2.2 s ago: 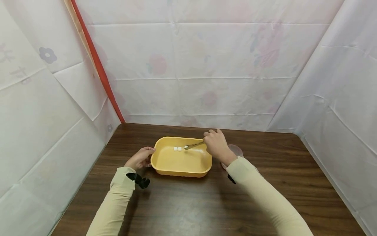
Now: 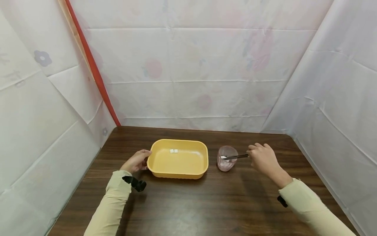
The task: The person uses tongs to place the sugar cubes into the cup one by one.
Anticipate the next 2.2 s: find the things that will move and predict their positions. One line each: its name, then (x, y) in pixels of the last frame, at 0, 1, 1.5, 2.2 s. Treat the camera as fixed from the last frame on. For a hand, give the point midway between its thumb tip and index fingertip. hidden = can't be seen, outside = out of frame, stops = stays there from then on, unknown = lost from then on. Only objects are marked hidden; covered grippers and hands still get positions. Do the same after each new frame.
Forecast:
metal tongs: (238, 157) (238, 152) (235, 145) (206, 145)
right hand: (246, 156) (248, 151) (242, 144) (212, 145)

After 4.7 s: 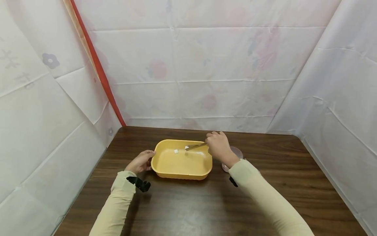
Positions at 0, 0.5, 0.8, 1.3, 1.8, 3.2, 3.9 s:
metal tongs: (198, 146) (212, 143) (221, 146) (241, 149) (248, 155) (240, 157) (238, 147)
white sugar cube: (187, 147) (199, 145) (207, 145) (226, 148) (233, 156) (232, 160) hidden
right hand: (203, 146) (218, 145) (229, 146) (251, 150) (258, 156) (245, 153) (249, 148)

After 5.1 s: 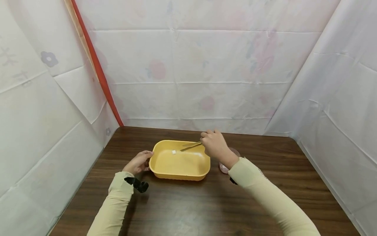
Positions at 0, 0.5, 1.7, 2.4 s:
white sugar cube: (174, 152) (174, 152) (175, 151) (188, 147)

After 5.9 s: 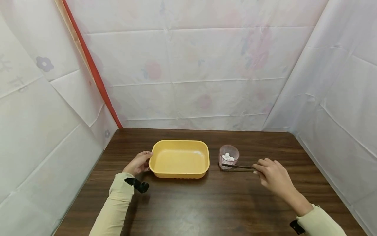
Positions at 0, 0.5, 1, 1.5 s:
metal tongs: (242, 167) (229, 181) (226, 182) (226, 184)
right hand: (248, 169) (236, 181) (231, 182) (231, 185)

